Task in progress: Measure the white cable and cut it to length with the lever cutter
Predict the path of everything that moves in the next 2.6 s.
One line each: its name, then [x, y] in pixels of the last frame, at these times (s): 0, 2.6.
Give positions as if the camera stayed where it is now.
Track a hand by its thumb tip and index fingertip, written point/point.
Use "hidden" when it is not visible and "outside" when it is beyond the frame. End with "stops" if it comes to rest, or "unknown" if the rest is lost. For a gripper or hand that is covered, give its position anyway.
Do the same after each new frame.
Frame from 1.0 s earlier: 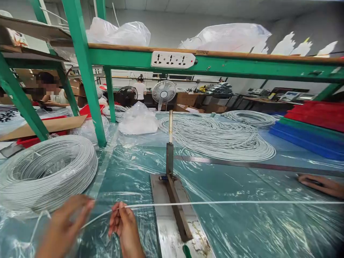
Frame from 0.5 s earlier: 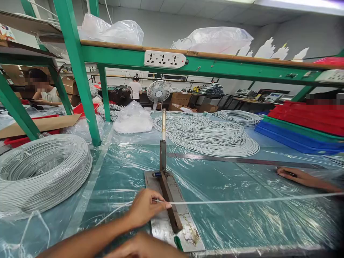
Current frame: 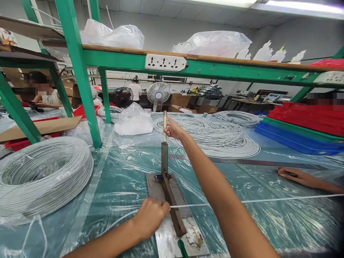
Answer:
cutter lever with blade and brass handle: [165, 142] [207, 198]
white cable: [168, 207] [155, 203]
left hand: [165, 210]/[166, 213] [167, 202]/[159, 208]
right hand: [168, 120]/[162, 125] [257, 210]/[209, 196]

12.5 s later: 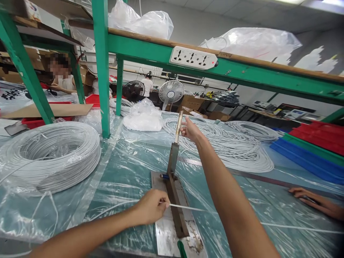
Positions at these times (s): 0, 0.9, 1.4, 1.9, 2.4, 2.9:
cutter lever with blade and brass handle: [176, 143] [192, 181] [212, 227] [211, 229] [210, 230] [224, 213]
white cable: [167, 204] [169, 204] [170, 201] [171, 202] [172, 202] [158, 199]
left hand: [166, 204]/[168, 211] [180, 204]/[165, 204] [175, 202]/[167, 204] [176, 202]/[165, 202] [177, 201]/[164, 200] [173, 200]/[167, 209]

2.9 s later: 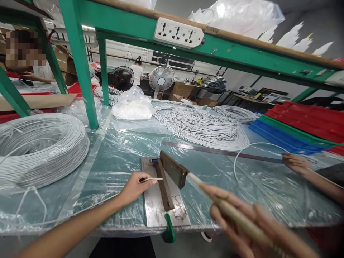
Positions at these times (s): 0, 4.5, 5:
cutter lever with blade and brass handle: [200, 183] [165, 127] [165, 127]
right hand: [252, 178]/[203, 177] [153, 176]/[141, 182] unknown

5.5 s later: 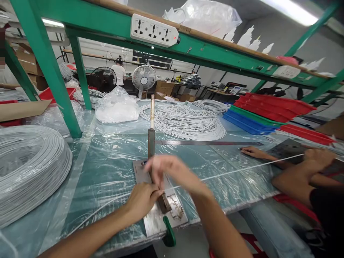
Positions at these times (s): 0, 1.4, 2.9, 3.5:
cutter lever with blade and brass handle: [152, 129] [189, 203] [163, 130] [151, 129]
white cable: hidden [155, 186] [141, 193] [127, 190]
right hand: [153, 163]/[148, 168] [195, 227]/[187, 209] [185, 97]/[163, 113] [142, 116]/[149, 107]

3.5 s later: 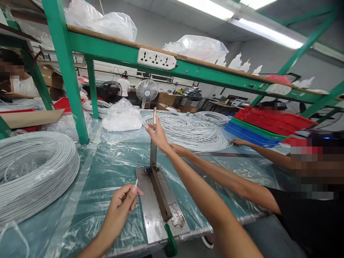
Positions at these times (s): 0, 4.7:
white cable: [133, 188] [120, 212]
right hand: [146, 126]/[152, 118] [127, 204]/[114, 213]

